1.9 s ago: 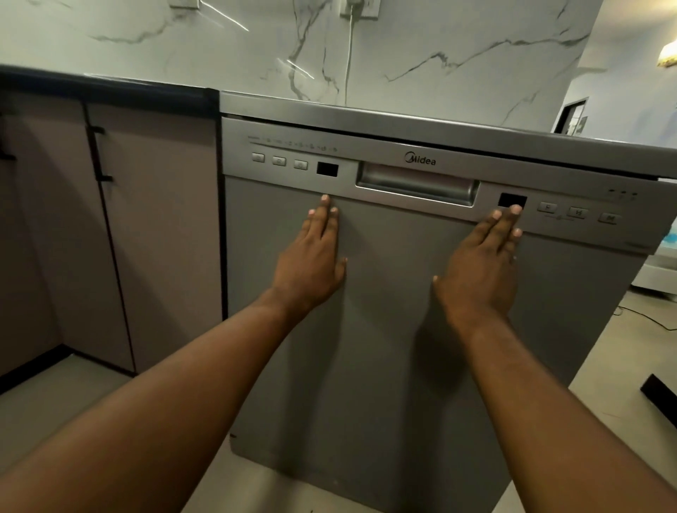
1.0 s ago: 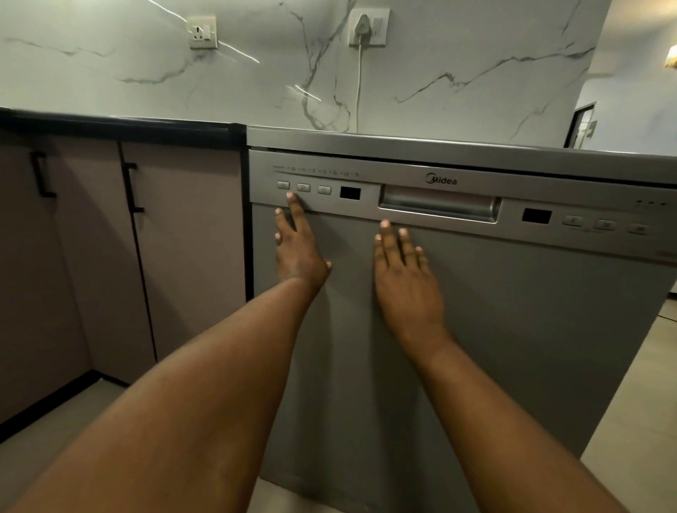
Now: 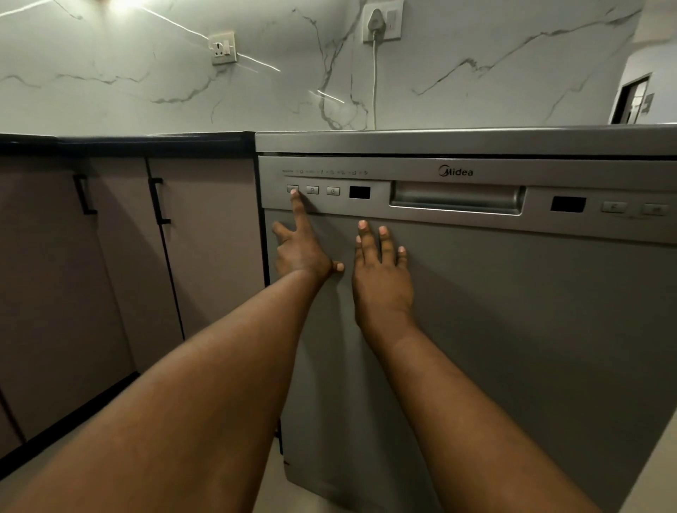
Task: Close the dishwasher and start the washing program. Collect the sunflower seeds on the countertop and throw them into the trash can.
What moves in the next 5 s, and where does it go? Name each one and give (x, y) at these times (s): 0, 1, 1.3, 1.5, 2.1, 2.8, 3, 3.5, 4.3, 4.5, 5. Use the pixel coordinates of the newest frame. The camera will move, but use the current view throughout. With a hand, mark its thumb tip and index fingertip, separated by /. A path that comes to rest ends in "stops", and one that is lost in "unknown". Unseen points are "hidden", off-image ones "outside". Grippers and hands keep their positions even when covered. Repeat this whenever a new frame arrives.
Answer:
left hand: (342, 264)/(292, 190) (340, 262)/(285, 223) (349, 283)/(293, 230) (347, 288)/(294, 231) (340, 285)/(295, 230) (225, 275)/(209, 228) (151, 211)/(142, 169) outside outside outside outside
right hand: (363, 279)/(364, 228) (358, 277)/(365, 229) (355, 283)/(364, 230) (352, 284)/(363, 231) (352, 294)/(362, 233) (254, 270)/(293, 226) (196, 188)/(257, 155) outside outside outside outside/(12, 14)

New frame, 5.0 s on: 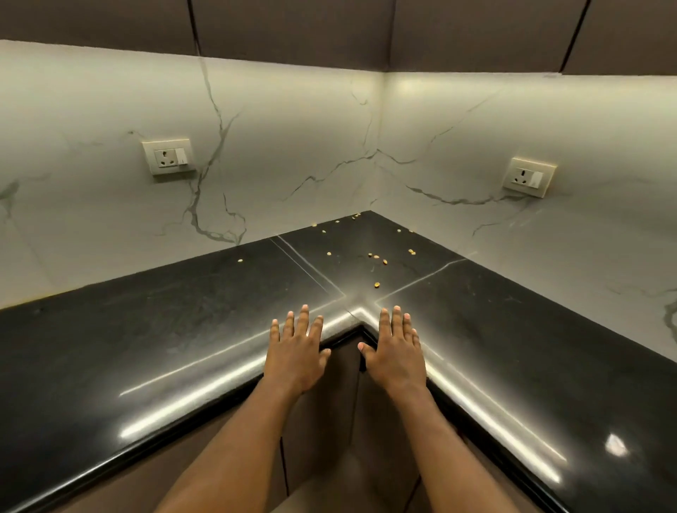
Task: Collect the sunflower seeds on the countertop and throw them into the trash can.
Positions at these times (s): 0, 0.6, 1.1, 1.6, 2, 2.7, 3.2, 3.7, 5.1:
pale yellow seeds: (367, 248) (367, 248) (367, 248) (367, 248) (358, 249) (367, 268) (366, 255) (366, 252) (369, 270)
left hand: (328, 344)/(318, 308) (335, 290)/(327, 270) (336, 273)/(329, 257) (342, 253)/(329, 244) (350, 244)/(350, 238) (343, 244)/(339, 239) stops
right hand: (361, 337)/(388, 304) (358, 289)/(378, 270) (362, 279)/(383, 270) (366, 254)/(384, 249) (354, 245)/(355, 239) (396, 248)/(407, 245) (371, 247)/(374, 242) (399, 236)/(408, 232) (356, 214)/(352, 217)

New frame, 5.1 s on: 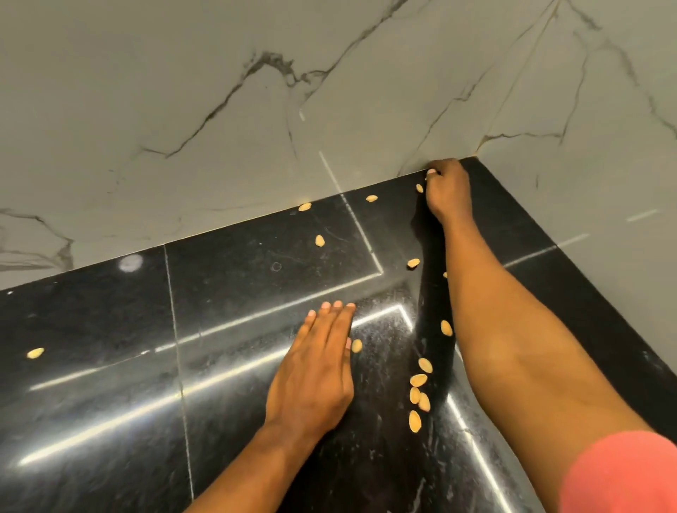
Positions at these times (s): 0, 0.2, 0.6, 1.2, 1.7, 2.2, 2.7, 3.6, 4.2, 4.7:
pale yellow seeds: (419, 381) (414, 378) (404, 376) (399, 356) (401, 358) (402, 350) (403, 344) (397, 415) (371, 469) (371, 469)
left hand: (344, 340)/(345, 300) (343, 339)/(345, 300) (339, 335)/(341, 296) (330, 336)/(339, 294) (313, 284)/(311, 257) (334, 216)/(334, 205) (373, 218)/(370, 197) (379, 416)/(397, 394) (276, 467)/(290, 429) (77, 454)/(89, 408)
right hand: (432, 176)/(421, 175) (391, 208)/(378, 205) (390, 317)/(373, 307) (434, 328)/(412, 297) (454, 349)/(437, 321) (453, 342)/(436, 318) (461, 343)/(441, 318) (409, 434)/(390, 392) (358, 511)/(362, 462) (154, 451)/(176, 410)

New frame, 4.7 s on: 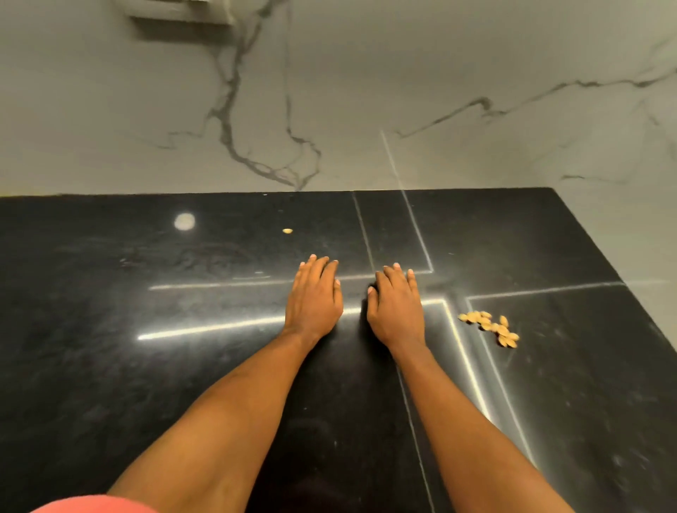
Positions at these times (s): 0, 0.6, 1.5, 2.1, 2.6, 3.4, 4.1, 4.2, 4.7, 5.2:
pale yellow seeds: (493, 327) (493, 327) (493, 327) (502, 330) (490, 345) (451, 413) (445, 407) (449, 410) (452, 407) (446, 408)
left hand: (332, 281)/(331, 263) (289, 247)/(284, 225) (404, 291)/(414, 266) (474, 336)/(501, 315) (466, 351)/(494, 340) (405, 415)/(419, 359) (424, 414)/(431, 383) (434, 417)/(438, 403) (433, 404)/(437, 414) (430, 375)/(441, 378)
right hand: (374, 289)/(378, 276) (319, 259)/(322, 242) (472, 321)/(465, 304) (509, 355)/(496, 328) (497, 371)/(474, 339) (492, 459)/(491, 415) (430, 428)/(445, 398) (433, 425)/(442, 407) (459, 423)/(449, 417) (450, 408)/(454, 400)

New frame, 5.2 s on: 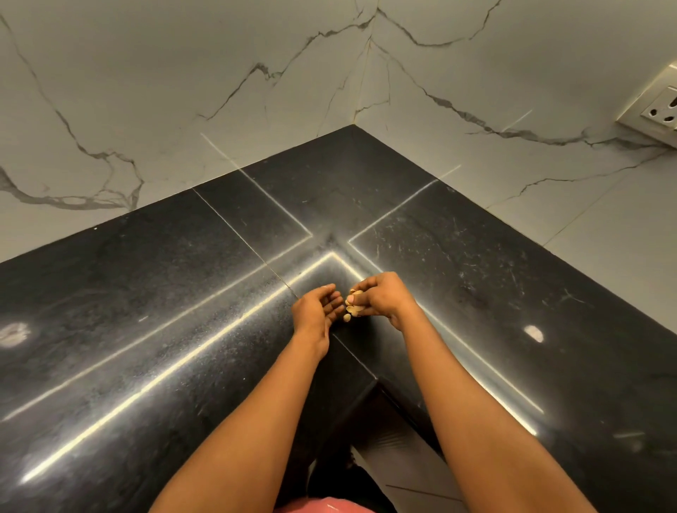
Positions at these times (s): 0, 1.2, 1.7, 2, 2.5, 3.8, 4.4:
pale yellow seeds: (351, 308) (329, 311) (317, 315) (321, 315) (318, 311) stops
left hand: (329, 292)/(337, 289) (308, 291)/(330, 289) (307, 292)/(330, 289) (306, 293)/(332, 290) stops
right hand: (353, 304)/(352, 298) (341, 324)/(352, 297) (350, 311)/(346, 307) (353, 308)/(349, 304) (353, 286)/(345, 279) (352, 304)/(344, 304) (361, 285)/(352, 281)

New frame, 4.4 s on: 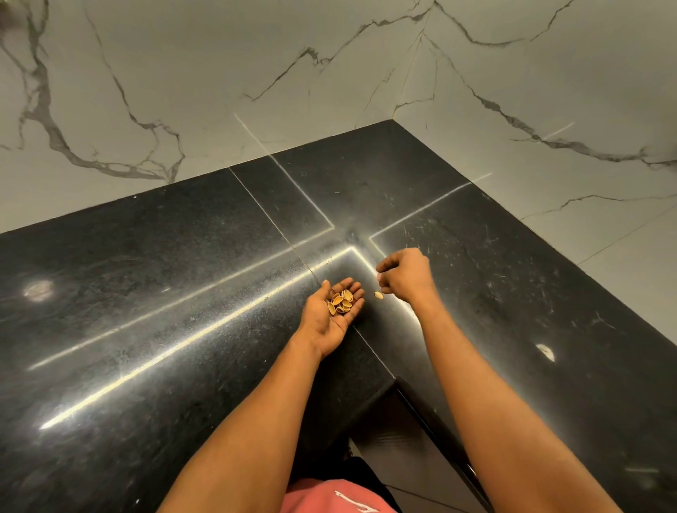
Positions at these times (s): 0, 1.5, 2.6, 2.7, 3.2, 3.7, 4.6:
pale yellow seeds: (341, 301) (344, 302) (305, 363) (297, 377) outside outside outside
left hand: (328, 284)/(354, 284) (332, 284)/(358, 284) (290, 347)/(305, 332) (279, 368)/(293, 348) outside outside outside
right hand: (389, 282)/(380, 277) (364, 288)/(353, 291) (313, 366)/(296, 350) (299, 383)/(281, 363) outside outside outside

